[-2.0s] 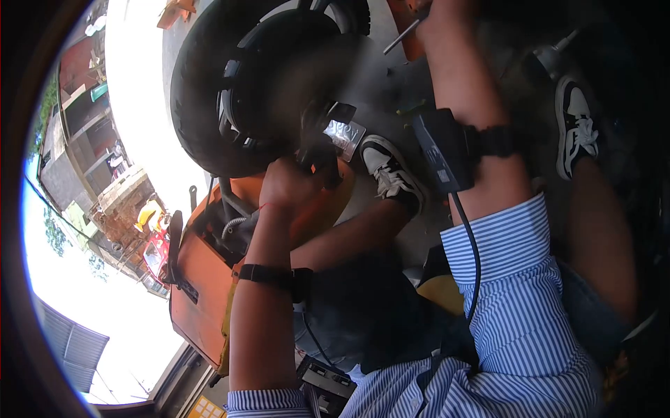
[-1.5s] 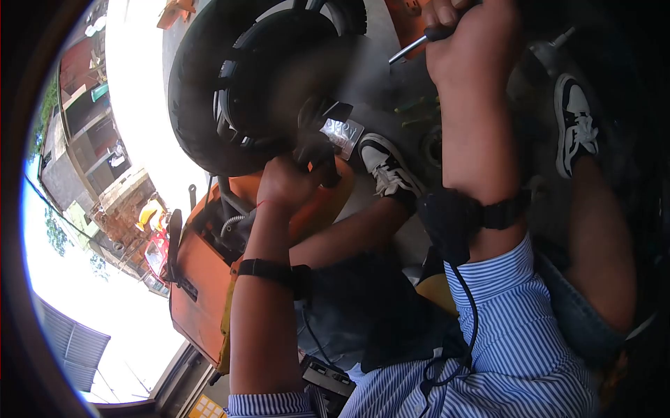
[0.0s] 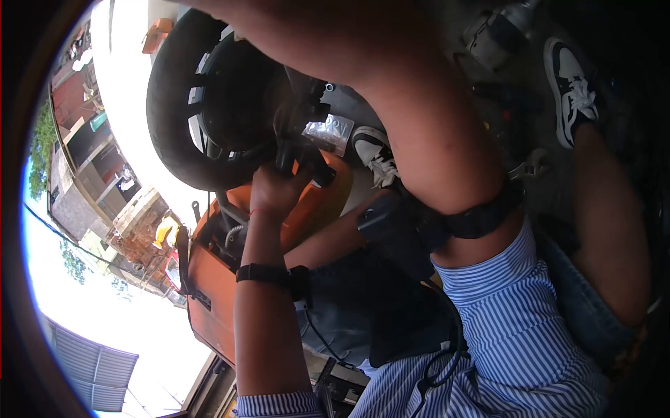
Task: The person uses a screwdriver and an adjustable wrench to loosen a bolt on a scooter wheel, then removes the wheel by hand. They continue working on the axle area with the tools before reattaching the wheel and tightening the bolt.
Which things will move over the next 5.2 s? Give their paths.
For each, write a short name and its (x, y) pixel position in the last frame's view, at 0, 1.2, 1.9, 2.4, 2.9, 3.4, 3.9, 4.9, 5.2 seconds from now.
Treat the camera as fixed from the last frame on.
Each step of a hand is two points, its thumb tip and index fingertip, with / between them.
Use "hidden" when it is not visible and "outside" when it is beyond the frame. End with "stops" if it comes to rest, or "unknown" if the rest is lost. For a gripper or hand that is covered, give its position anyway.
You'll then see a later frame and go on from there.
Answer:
long black-handled screwdriver: hidden (341, 25) (313, 44) (292, 61) (289, 73) (290, 68) (290, 63) (299, 66) (293, 62)

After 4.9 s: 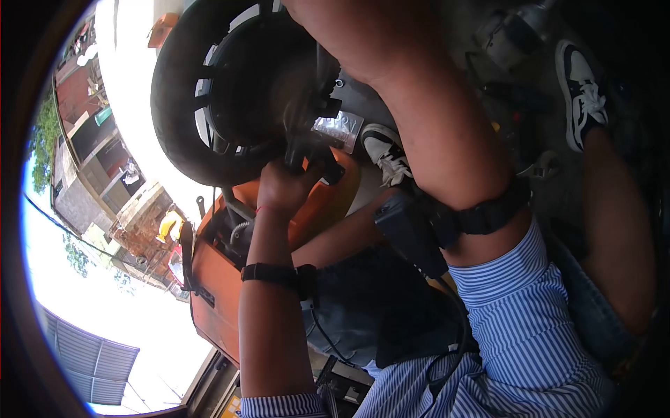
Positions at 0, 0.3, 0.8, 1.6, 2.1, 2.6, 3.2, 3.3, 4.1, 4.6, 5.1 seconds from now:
long black-handled screwdriver: (318, 57) (312, 53) (335, 26) (345, 24) (384, 36) (375, 38) (369, 42) (366, 41) (380, 45) (447, 95) (576, 332)
left hand: (320, 165)/(307, 158) (319, 168)/(306, 158) (321, 163)/(308, 158) (320, 164)/(308, 156) (320, 166)/(306, 163) (321, 166)/(307, 165) (321, 165)/(307, 163) (321, 165)/(307, 163) (318, 163)/(304, 160) (308, 176)/(298, 177) (324, 188)/(273, 158)
right hand: outside outside outside outside outside outside outside outside (353, 40)/(353, 47) (410, 66)/(416, 71) (563, 332)/(571, 319)

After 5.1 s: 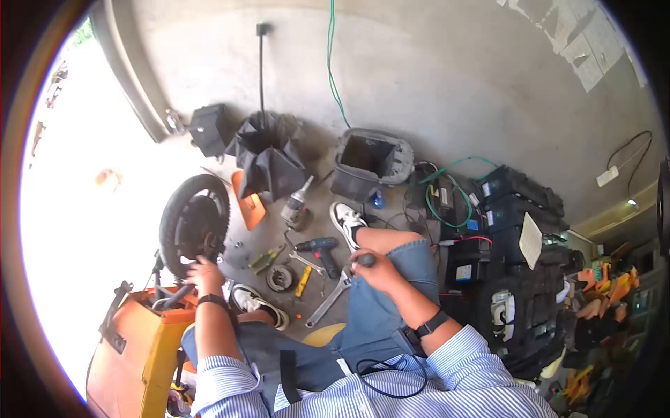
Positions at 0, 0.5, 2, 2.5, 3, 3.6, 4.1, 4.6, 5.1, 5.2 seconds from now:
long black-handled screwdriver: (363, 261) (316, 285) (261, 285) (199, 295) (177, 264) (178, 251) (181, 258) (191, 254) (197, 246) (196, 244)
left hand: (218, 276)/(196, 257) (269, 297)/(261, 288) (273, 288)/(261, 287) (212, 292)/(208, 283) (189, 258)/(178, 252) (192, 246)/(179, 242) (192, 248)/(180, 252) (202, 241)/(189, 242) (205, 233)/(200, 234) (204, 231)/(200, 232)
right hand: (353, 264)/(352, 259) (325, 298)/(324, 289) (302, 309)/(302, 298) (305, 293)/(305, 283) (306, 290)/(305, 278) (297, 288)/(296, 276) (297, 289)/(296, 277) (288, 280)/(290, 269) (311, 290)/(316, 295) (315, 299)/(323, 305)

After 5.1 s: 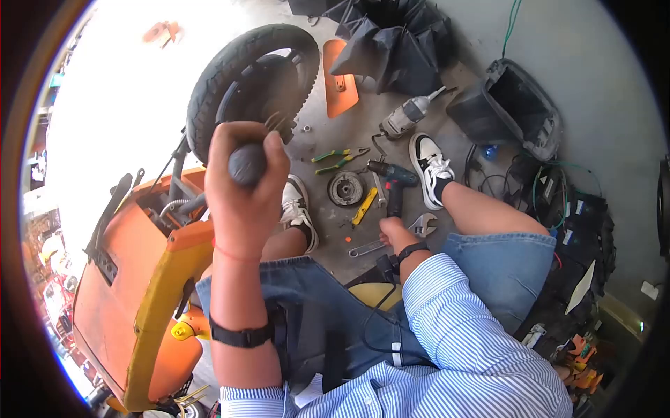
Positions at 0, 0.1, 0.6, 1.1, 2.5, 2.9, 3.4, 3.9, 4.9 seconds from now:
long black-handled screwdriver: (249, 163) (248, 162) (264, 121) (215, 142) (250, 183) (250, 196) (278, 179) (295, 166) (287, 166)
large silver adjustable wrench: (389, 240) (389, 240) (393, 242) (395, 225) (403, 190) (385, 199) (387, 167) (363, 179) (367, 196)
left hand: (274, 138)/(263, 138) (274, 134)/(264, 134) (233, 118)/(241, 127) (232, 116)/(227, 122) (279, 165)/(267, 158) (279, 175)/(266, 170) (297, 174)/(280, 166) (309, 175)/(296, 162) (306, 174)/(289, 156)
right hand: (379, 220)/(381, 227) (376, 229)/(380, 238) (376, 239)/(381, 250) (406, 211)/(396, 217) (380, 191)/(389, 191) (366, 204)/(369, 205) (376, 195)/(378, 188) (354, 247)/(371, 258) (334, 273)/(351, 285)

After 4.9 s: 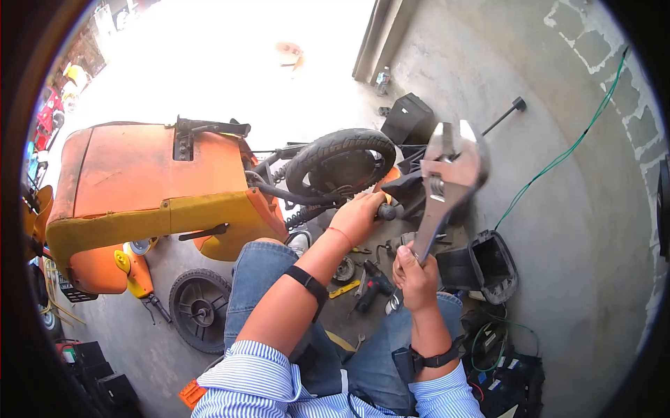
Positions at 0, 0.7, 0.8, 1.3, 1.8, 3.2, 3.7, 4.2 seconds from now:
long black-handled screwdriver: (377, 209) (378, 206) (375, 204) (380, 227) (382, 230) (376, 230) (372, 242) (367, 238)
large silver adjustable wrench: (430, 222) (425, 221) (393, 212) (437, 223) (441, 229) (421, 231) (421, 284) (389, 329)
left hand: (381, 218)/(382, 205) (381, 215)/(379, 202) (379, 215)/(375, 203) (391, 242)/(395, 228) (384, 241)/(394, 231) (379, 243)/(389, 237) (376, 258)/(384, 255) (376, 261)/(385, 258)
right hand: (400, 247)/(398, 260) (395, 243)/(395, 260) (381, 242)/(383, 256) (420, 233)/(420, 245) (427, 232)/(424, 244) (408, 241)/(408, 249) (412, 282)/(412, 289) (380, 325)/(375, 326)

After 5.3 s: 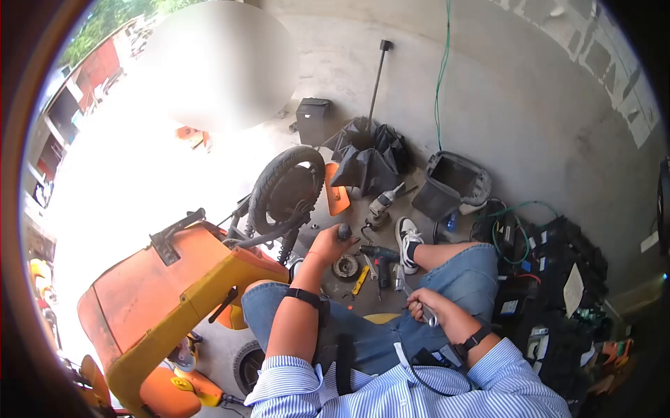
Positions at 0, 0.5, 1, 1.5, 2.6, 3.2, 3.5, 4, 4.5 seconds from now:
long black-handled screwdriver: (338, 231) (283, 210) (263, 216) (268, 216) (273, 213) (273, 218) stops
large silver adjustable wrench: (412, 296) (396, 293) (397, 288) stops
left hand: (355, 240)/(347, 233) (282, 206)/(284, 203) (270, 208)/(270, 206) (274, 209)/(273, 208) (280, 210)/(278, 205) (282, 215)/(280, 212) (283, 214)/(279, 214) (287, 212)/(281, 217) (285, 217)/(277, 217)
right hand: (408, 299)/(410, 302) (395, 305)/(397, 309) (397, 302)/(397, 306) (400, 303)/(403, 307) stops

